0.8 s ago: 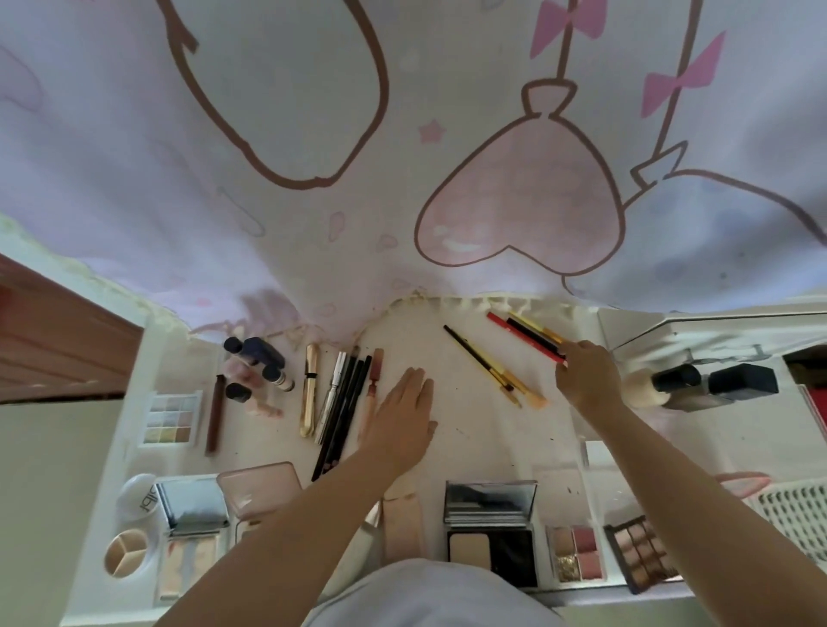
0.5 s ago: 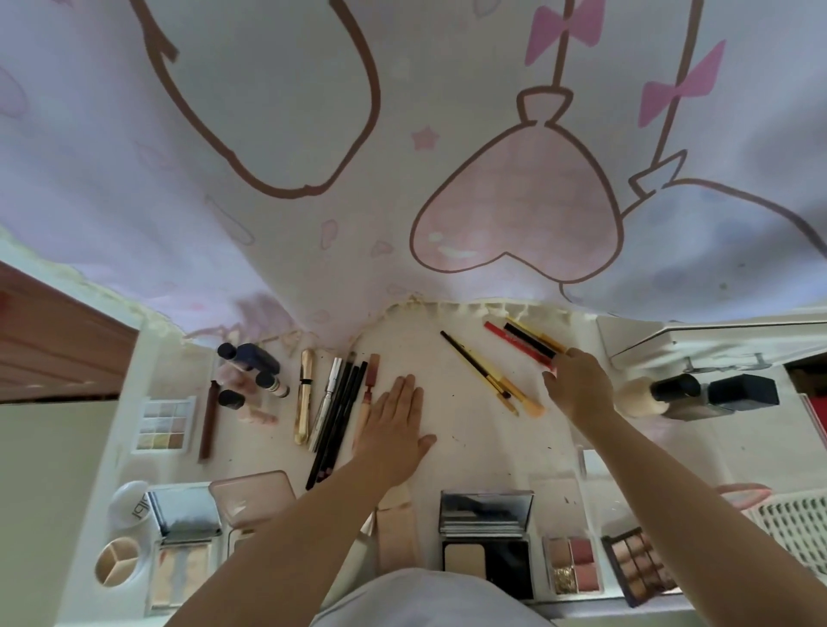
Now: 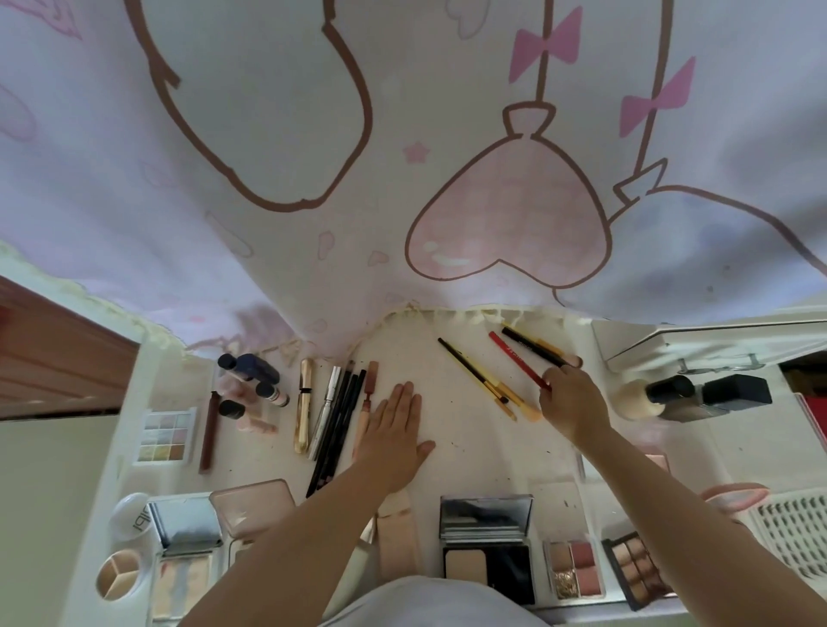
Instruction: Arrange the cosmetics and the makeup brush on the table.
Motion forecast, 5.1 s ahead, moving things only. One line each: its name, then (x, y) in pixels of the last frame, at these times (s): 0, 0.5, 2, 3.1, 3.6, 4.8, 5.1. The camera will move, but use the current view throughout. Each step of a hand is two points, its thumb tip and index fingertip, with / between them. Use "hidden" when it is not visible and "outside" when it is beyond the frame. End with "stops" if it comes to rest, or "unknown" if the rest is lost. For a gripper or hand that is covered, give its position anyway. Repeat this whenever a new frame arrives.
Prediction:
red makeup pencil: (521, 362) (463, 374) (409, 373) (395, 396) (379, 412) stops
black makeup pencil: (534, 348) (534, 348) (534, 348) (531, 346) (506, 377) (431, 376) (431, 388)
left hand: (431, 434)/(413, 385) (441, 378)/(435, 368) (396, 372)/(377, 377) (394, 414)/(391, 391) (439, 416)/(428, 378) (393, 384)/(380, 401) (400, 391)/(387, 402)
right hand: (547, 378)/(545, 382) (489, 360)/(478, 368) (446, 349)/(449, 370) (554, 361)/(551, 350) (529, 384)/(524, 372) (495, 357)/(482, 360) (469, 375)/(455, 378)

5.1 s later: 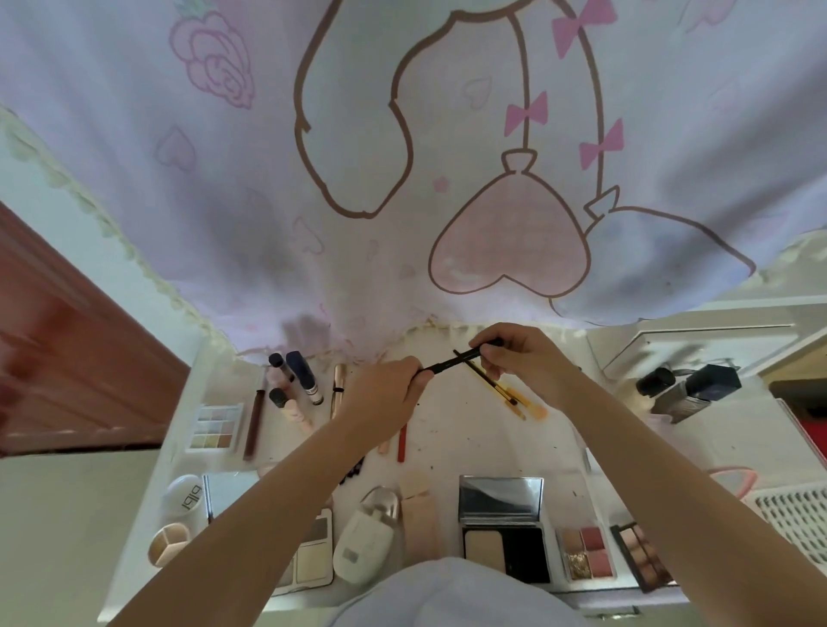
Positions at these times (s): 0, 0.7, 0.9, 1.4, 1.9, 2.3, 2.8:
black makeup pencil: (451, 362) (432, 403) (422, 399) (417, 395) (415, 405) stops
bunch of thin yellow and black makeup brushes: (498, 388) (498, 388) (498, 388) (490, 384) (530, 356) (520, 380) (531, 422)
yellow makeup brush with pink bristles: (547, 355) (547, 355) (547, 355) (547, 355) (547, 355) (547, 355) (518, 365)
left hand: (427, 364)/(414, 379) (417, 429)/(415, 426) (414, 419)/(409, 399) (428, 413)/(421, 402) (453, 435)/(453, 404) (455, 448)/(451, 406) (453, 449)/(451, 406)
right hand: (482, 352)/(471, 349) (451, 384)/(438, 378) (445, 381)/(434, 377) (508, 398)/(498, 377) (542, 363)/(539, 343) (538, 370)/(525, 364) (545, 431)/(520, 410)

